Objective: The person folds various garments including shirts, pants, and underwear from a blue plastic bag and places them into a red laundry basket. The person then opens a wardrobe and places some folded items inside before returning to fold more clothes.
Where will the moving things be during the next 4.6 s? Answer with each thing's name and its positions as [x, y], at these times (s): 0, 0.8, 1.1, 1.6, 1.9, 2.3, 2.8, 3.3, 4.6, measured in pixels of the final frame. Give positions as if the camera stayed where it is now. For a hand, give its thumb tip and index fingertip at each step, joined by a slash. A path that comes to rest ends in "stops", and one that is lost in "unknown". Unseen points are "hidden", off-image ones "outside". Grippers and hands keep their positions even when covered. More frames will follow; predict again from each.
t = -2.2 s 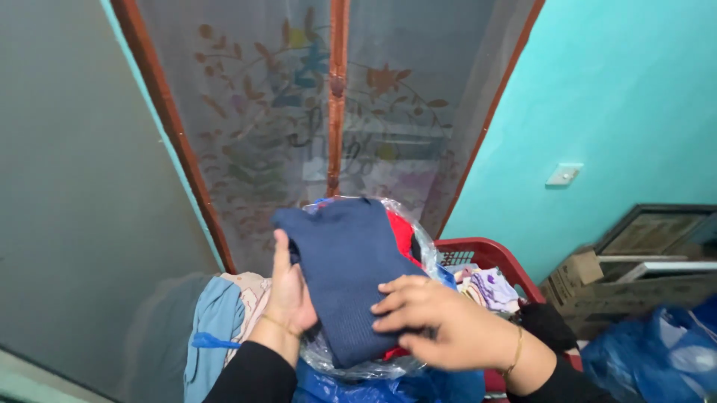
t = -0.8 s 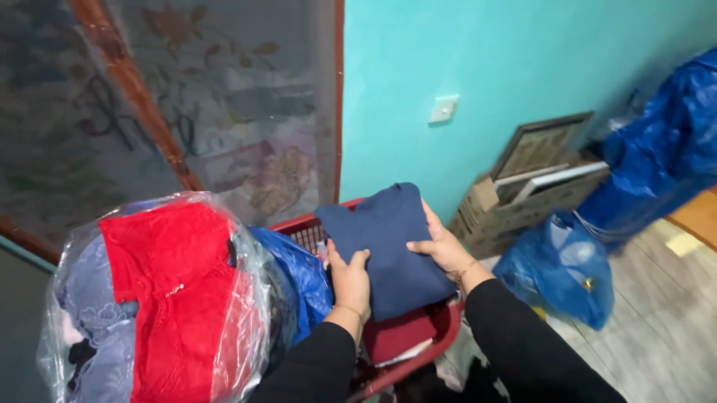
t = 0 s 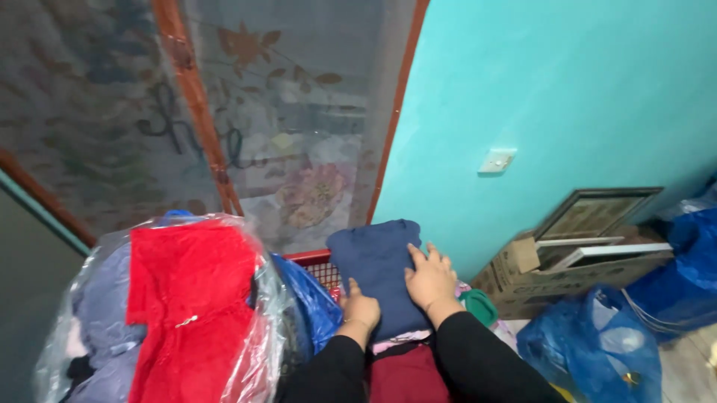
navy folded ribbed top: [383, 278] [379, 253] stops
red lace bra: [190, 313] [190, 313] [180, 282] [111, 269] [56, 99] [66, 231] outside outside outside
lavender lace bra: [103, 325] [103, 325] [103, 325] [103, 325] [103, 325] [103, 325] [103, 325] [127, 290] outside
left hand: [369, 299]/[347, 277] [144, 218]/[148, 193] [146, 267]/[152, 251] [120, 244]/[153, 231] outside [27, 260]/[91, 243] outside outside outside
right hand: [409, 273]/[411, 245] [221, 267]/[193, 238] [184, 276]/[157, 268] [135, 209]/[115, 198] [123, 94]/[114, 90] [93, 189]/[105, 190] outside [164, 252]/[217, 252] outside

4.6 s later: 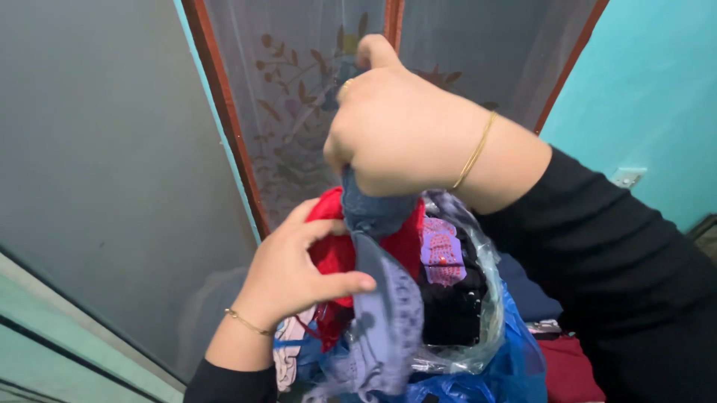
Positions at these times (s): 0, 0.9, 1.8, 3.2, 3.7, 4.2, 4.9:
red lace bra: [336, 241] [384, 271] [258, 312] [205, 358] outside [38, 371] outside
lavender lace bra: [383, 269] [321, 268] [314, 249] [256, 302] [166, 355] [117, 317] outside
left hand: [366, 284]/[348, 231] [307, 255]/[298, 246] [287, 295]/[246, 214] outside/[186, 364] [102, 401]/[92, 381] [86, 347]/outside outside
right hand: [369, 178]/[351, 179] [339, 250]/[295, 181] [333, 177]/[310, 190] [288, 304]/[263, 261] [197, 353]/[153, 334] [146, 305]/[97, 282] outside

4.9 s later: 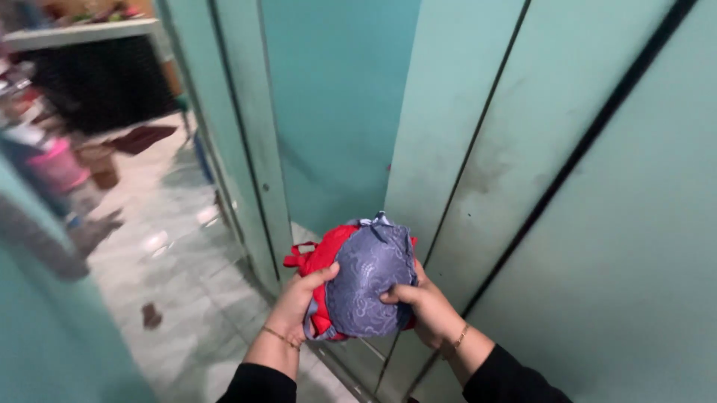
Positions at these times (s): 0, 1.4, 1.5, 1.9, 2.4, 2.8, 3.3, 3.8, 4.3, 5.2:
red lace bra: [320, 266] [381, 230] [388, 226] [407, 210] [441, 255] [496, 286] [539, 271] [523, 300] [549, 292] [554, 303]
lavender lace bra: [370, 280] [398, 283] [405, 280] [425, 260] [442, 305] [508, 336] [568, 308] hidden hidden hidden
mint green wardrobe door: [549, 201] outside outside outside outside stops
left hand: [334, 267]/[348, 257] [385, 239]/[398, 253] [388, 237]/[400, 251] [407, 217]/[421, 217] [435, 269]/[443, 271] [495, 299]/[498, 297] [555, 278]/[527, 263] [530, 300]/[525, 289] [549, 301]/[541, 287] [554, 328]/[539, 302]
right hand: [388, 298]/[388, 253] [476, 284]/[468, 254] [470, 277]/[466, 253] [489, 297]/[505, 306] [544, 323]/[553, 327] [621, 378]/[606, 392] [583, 313]/[579, 312] [507, 315]/[517, 304] [563, 336]/[584, 323] [567, 338]/[569, 332]

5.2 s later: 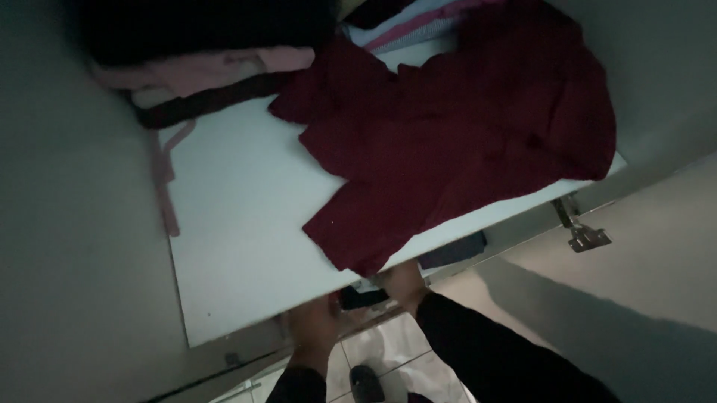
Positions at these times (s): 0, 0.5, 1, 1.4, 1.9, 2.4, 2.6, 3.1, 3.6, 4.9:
red lace bra: [333, 286] [342, 294] [329, 302] [319, 308] hidden hidden hidden hidden hidden hidden
mint green wardrobe door: [633, 297] [633, 297] [633, 297] [633, 297] [633, 297] [633, 297] [633, 297] [633, 297] outside hidden
maroon knit garment: [454, 134] [454, 134] [454, 134] [454, 134] [454, 134] [454, 134] [454, 134] [695, 397] outside hidden
left hand: [356, 317]/[320, 289] [340, 309]/[332, 290] [370, 326]/[378, 305] [385, 317]/[376, 303] [379, 311]/[374, 302] [482, 375]/[485, 361] [572, 348]/[569, 223] outside unknown
right hand: [374, 284]/[371, 266] [373, 282]/[364, 259] [385, 264]/[380, 255] [383, 304]/[375, 275] [367, 321]/[364, 303] [579, 366]/[549, 345] [620, 251]/outside unknown

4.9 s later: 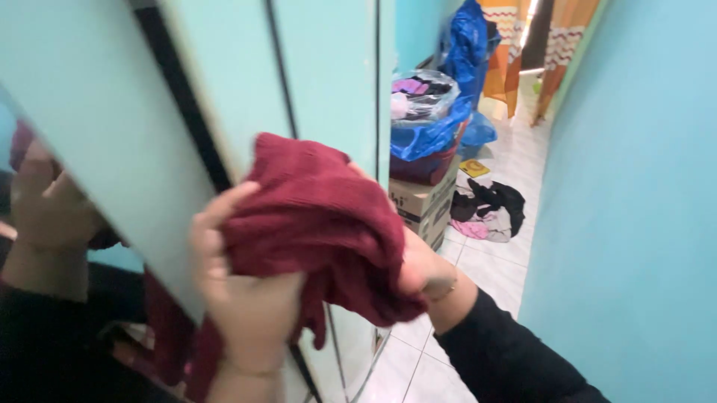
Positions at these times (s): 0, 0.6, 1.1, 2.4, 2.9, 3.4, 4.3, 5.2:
maroon knit garment: [314, 229] [485, 225] [533, 190] hidden [536, 109] stops
small black garment: [428, 106] [428, 106] [428, 106] [428, 106] [449, 146] [458, 125] [446, 127] [471, 94]
left hand: [314, 233]/[250, 194] [492, 201]/[455, 178] [514, 177]/[494, 166] [477, 96]/[465, 91] [439, 161]/[418, 156] [447, 154]/[430, 152] [426, 133]/[420, 127] [470, 110]/[445, 104]
right hand: [396, 285]/[346, 174] [501, 224]/[498, 200] [550, 188]/[557, 171] [491, 93]/[482, 85] [463, 147]/[449, 137] [463, 119]/[459, 107] [450, 141]/[430, 121] [469, 99]/[454, 93]

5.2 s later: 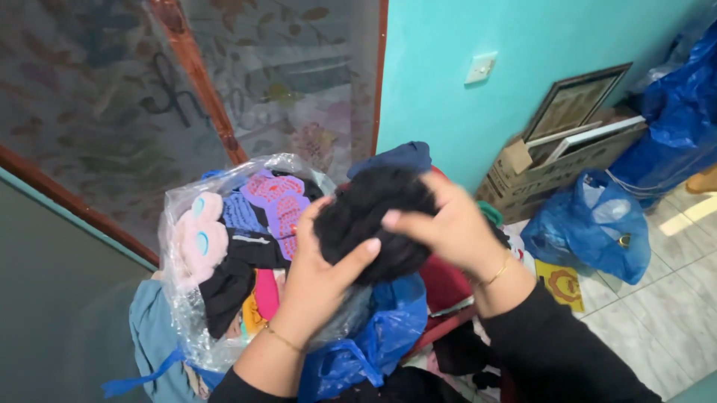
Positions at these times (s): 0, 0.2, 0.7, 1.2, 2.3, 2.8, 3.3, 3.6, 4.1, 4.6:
small black garment: [375, 224] [451, 177] [487, 230] [487, 230] [487, 230] [487, 230] hidden hidden hidden hidden
stack of folded underwear, dark red on top: [446, 285] [446, 285] [446, 285] [420, 289] [424, 288] [440, 268] [438, 226] [465, 240] [404, 375] outside
left hand: [369, 249]/[340, 202] [339, 239]/[321, 213] [448, 265]/[445, 243] [393, 283]/[408, 297] [392, 285]/[418, 306] [392, 285]/[404, 291] [404, 230]/[436, 222] [361, 231]/[448, 189] [216, 345]/[374, 290] outside
right hand: [389, 222]/[379, 186] [457, 170]/[465, 150] [409, 289]/[401, 274] [430, 297]/[419, 279] [434, 309]/[429, 268] [451, 279]/[445, 255] [451, 262]/[451, 197] [521, 214]/[482, 177] [365, 325]/[310, 253] outside

